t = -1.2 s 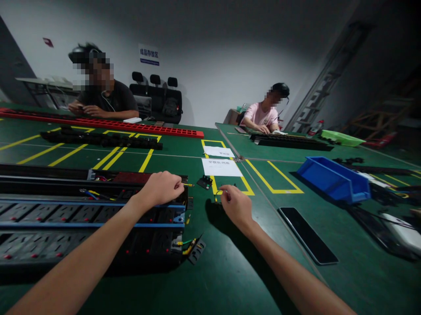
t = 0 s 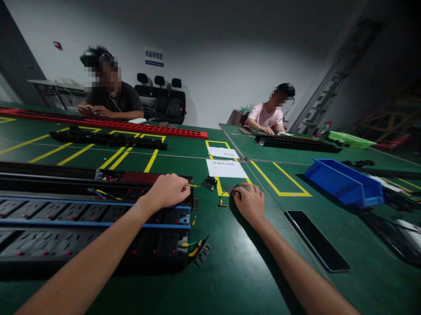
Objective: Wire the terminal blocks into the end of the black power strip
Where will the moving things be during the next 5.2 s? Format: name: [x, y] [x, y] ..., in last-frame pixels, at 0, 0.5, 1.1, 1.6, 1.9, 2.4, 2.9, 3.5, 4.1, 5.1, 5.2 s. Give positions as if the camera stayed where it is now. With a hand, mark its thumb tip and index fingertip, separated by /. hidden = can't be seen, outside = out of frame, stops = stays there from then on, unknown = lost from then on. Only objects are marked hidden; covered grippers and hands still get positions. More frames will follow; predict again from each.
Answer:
short yellow-green wire: [221, 199] [222, 199] [213, 200] [221, 199] [221, 200] [221, 201] [214, 204] [217, 207] [214, 207] [210, 204] [208, 204]
left hand: [188, 187]/[180, 194] [189, 186]/[180, 194] [199, 195]/[198, 199] [193, 192]/[191, 196] [193, 192]/[191, 196] [192, 192]/[190, 196] [200, 195]/[200, 198] [214, 210]/[214, 210] [212, 215]/[211, 214] [202, 205]/[206, 203] [201, 204]/[204, 204]
right hand: [239, 192]/[235, 190] [235, 189]/[229, 188] [219, 202]/[211, 199] [236, 189]/[232, 189] [239, 190]/[236, 188] [223, 206]/[218, 201] [219, 196]/[220, 193] [218, 208]/[218, 201] [217, 212]/[215, 204] [222, 198]/[219, 197] [221, 198]/[219, 197]

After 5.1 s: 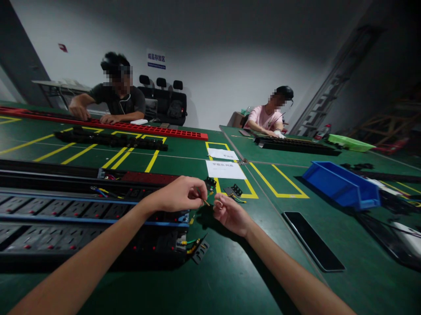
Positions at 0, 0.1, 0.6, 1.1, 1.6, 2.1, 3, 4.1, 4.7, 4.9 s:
short yellow-green wire: [209, 204] [207, 204] [203, 207] [202, 210] [202, 207] [199, 204] [196, 216] stops
left hand: [201, 204]/[204, 202] [199, 203]/[203, 203] [190, 210]/[197, 211] [185, 213]/[193, 214] [188, 214]/[193, 214] [185, 215]/[191, 218] [191, 215]/[194, 218] [198, 218]/[185, 220] stops

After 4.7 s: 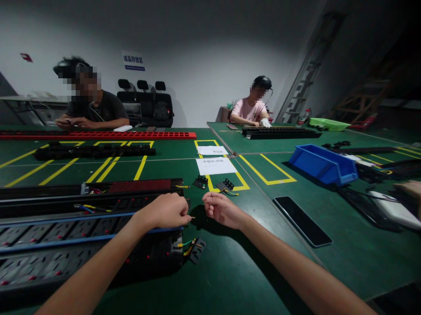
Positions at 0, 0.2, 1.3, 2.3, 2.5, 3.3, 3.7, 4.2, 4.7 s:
black terminal block with gray plate: [226, 186] [226, 186] [225, 187] [199, 216] [199, 216] [199, 211] [204, 209] [195, 218] [191, 217]
left hand: [190, 219]/[178, 223] [190, 219]/[179, 223] [188, 218]/[179, 223] [187, 218]/[179, 224] [187, 218]/[179, 224] [187, 218]/[179, 224] [187, 218]/[179, 225] [184, 219]/[179, 225] [181, 221]/[180, 226]
right hand: [205, 200]/[204, 201] [210, 197]/[208, 196] [231, 187]/[227, 186] [212, 214]/[202, 213] [210, 216]/[201, 215] [212, 208]/[203, 207] [212, 211]/[207, 211] [199, 226]/[195, 222] [191, 226]/[192, 222]

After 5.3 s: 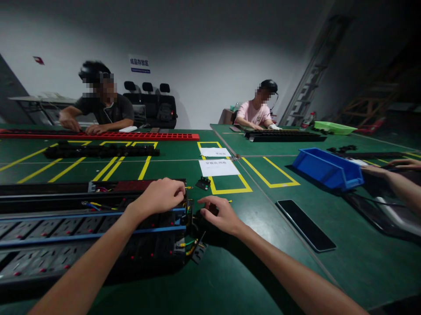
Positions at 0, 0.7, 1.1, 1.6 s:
right hand: [202, 210]/[198, 206] [196, 201]/[188, 197] [194, 199]/[186, 197] [200, 195]/[196, 199]

